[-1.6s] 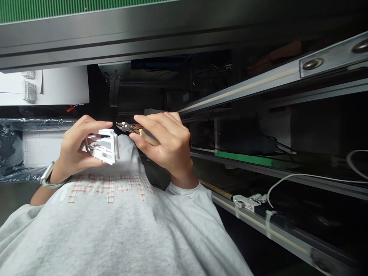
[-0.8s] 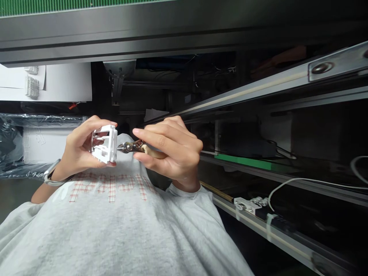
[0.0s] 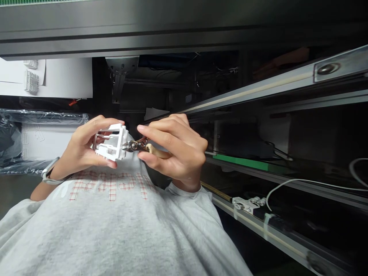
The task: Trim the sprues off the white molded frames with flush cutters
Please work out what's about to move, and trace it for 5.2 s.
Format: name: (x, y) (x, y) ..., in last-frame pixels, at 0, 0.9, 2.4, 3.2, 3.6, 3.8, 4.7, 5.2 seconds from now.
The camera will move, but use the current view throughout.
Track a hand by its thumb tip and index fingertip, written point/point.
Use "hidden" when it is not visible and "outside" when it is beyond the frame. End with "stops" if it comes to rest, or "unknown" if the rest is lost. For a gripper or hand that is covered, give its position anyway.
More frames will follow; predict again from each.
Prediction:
flush cutters with beige handles: (141, 145) (142, 146) (141, 138) (140, 132) (135, 133) (134, 132) (132, 130) (131, 130)
white molded plastic frames: (112, 142) (111, 140) (110, 150) (106, 125) (105, 123) (104, 122) (100, 121) (99, 122)
left hand: (119, 169)/(126, 124) (121, 165)/(124, 123) (115, 160)/(119, 129) (114, 131)/(102, 101) (112, 131)/(101, 100) (112, 130)/(99, 98) (107, 127)/(96, 98) (107, 127)/(98, 98)
right hand: (137, 154)/(134, 131) (138, 153)/(135, 134) (135, 140)/(139, 134) (134, 140)/(139, 127) (128, 138)/(133, 132) (128, 136)/(134, 134) (126, 136)/(130, 132) (125, 136)/(129, 132)

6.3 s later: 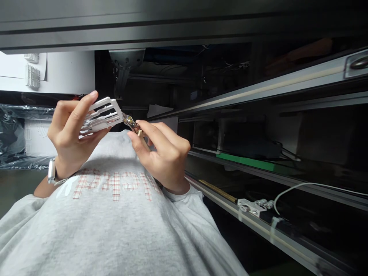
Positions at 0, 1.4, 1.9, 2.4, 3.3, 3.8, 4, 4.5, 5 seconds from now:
flush cutters with beige handles: (135, 126) (137, 127) (139, 127) (137, 127) (137, 129) (136, 132) (148, 127) (138, 137) (134, 133)
white molded plastic frames: (101, 116) (101, 118) (103, 118) (103, 118) (100, 121) (100, 124) (102, 126) (115, 136) (116, 139)
left hand: (112, 122)/(98, 91) (117, 132)/(91, 94) (118, 132)/(94, 94) (118, 131)/(95, 95) (113, 132)/(91, 98) (113, 132)/(90, 101) (119, 138)/(94, 103) (122, 162)/(123, 121) (127, 167)/(125, 133)
right hand: (129, 131)/(131, 126) (132, 133)/(136, 124) (134, 132)/(137, 124) (134, 132)/(135, 126) (132, 134)/(133, 123) (132, 135)/(132, 130) (142, 135)/(139, 125) (118, 164)/(118, 123) (114, 160)/(114, 120)

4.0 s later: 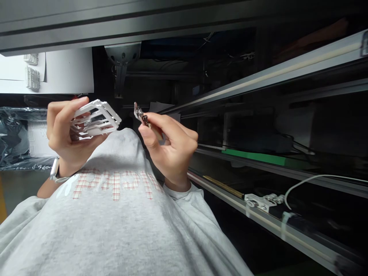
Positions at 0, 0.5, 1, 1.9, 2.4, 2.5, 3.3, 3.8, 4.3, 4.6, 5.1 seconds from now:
flush cutters with beige handles: (143, 119) (133, 129) (130, 125) (126, 120) (123, 117) (123, 115) (94, 105) (91, 106) (125, 107) (133, 108) (130, 111)
white molded plastic frames: (97, 120) (110, 129) (111, 132) (108, 131) (105, 125) (104, 124) (81, 115) (83, 115) (30, 78) (32, 82) (38, 85)
left hand: (116, 132)/(86, 96) (119, 156)/(118, 115) (124, 161)/(121, 127) (118, 154)/(119, 113) (116, 150)/(114, 115) (116, 150)/(112, 117) (91, 133)/(87, 113) (92, 128)/(89, 119) (28, 78)/(28, 83) (32, 80)/(31, 83) (26, 86)/(27, 90)
right hand: (137, 127)/(135, 118) (112, 156)/(113, 116) (109, 153)/(109, 114) (108, 151)/(107, 118) (100, 144)/(106, 114) (100, 141)/(104, 111) (80, 130)/(81, 109) (81, 124)/(82, 107) (116, 106)/(122, 103) (126, 105)/(130, 103) (122, 109)/(126, 108)

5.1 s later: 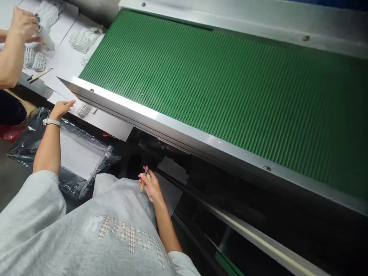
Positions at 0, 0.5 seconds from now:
flush cutters with beige handles: (144, 176) (135, 183)
left hand: (75, 102)/(73, 104) (73, 149)/(70, 150)
right hand: (139, 173)/(142, 167) (129, 176)/(133, 176)

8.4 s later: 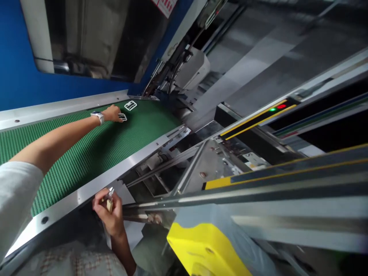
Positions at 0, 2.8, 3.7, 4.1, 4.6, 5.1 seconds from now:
flush cutters with beige handles: (110, 199) outside outside outside outside outside
right hand: (93, 205)/(95, 203) outside unknown

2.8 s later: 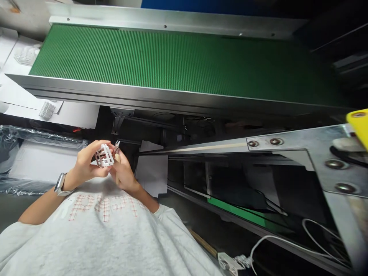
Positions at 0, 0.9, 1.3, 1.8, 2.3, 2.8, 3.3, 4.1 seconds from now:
flush cutters with beige handles: (116, 149) (132, 155) (125, 153) (122, 158) (120, 156) (132, 160) (133, 168) (133, 167)
white molded plastic frames: (104, 156) (110, 163) (103, 160) (99, 162) (99, 162) (105, 163) (105, 169) (100, 170)
left hand: (112, 165)/(111, 143) (115, 174)/(118, 158) (110, 171)/(113, 159) (103, 173)/(99, 155) (104, 175)/(101, 157) (111, 173)/(107, 157) (113, 178)/(107, 161) (107, 179)/(103, 160)
right hand: (107, 155)/(112, 153) (109, 176)/(125, 158) (103, 170)/(118, 156) (100, 175)/(114, 160) (98, 173)/(114, 159) (113, 165)/(122, 160) (117, 166)/(125, 168) (114, 167)/(124, 170)

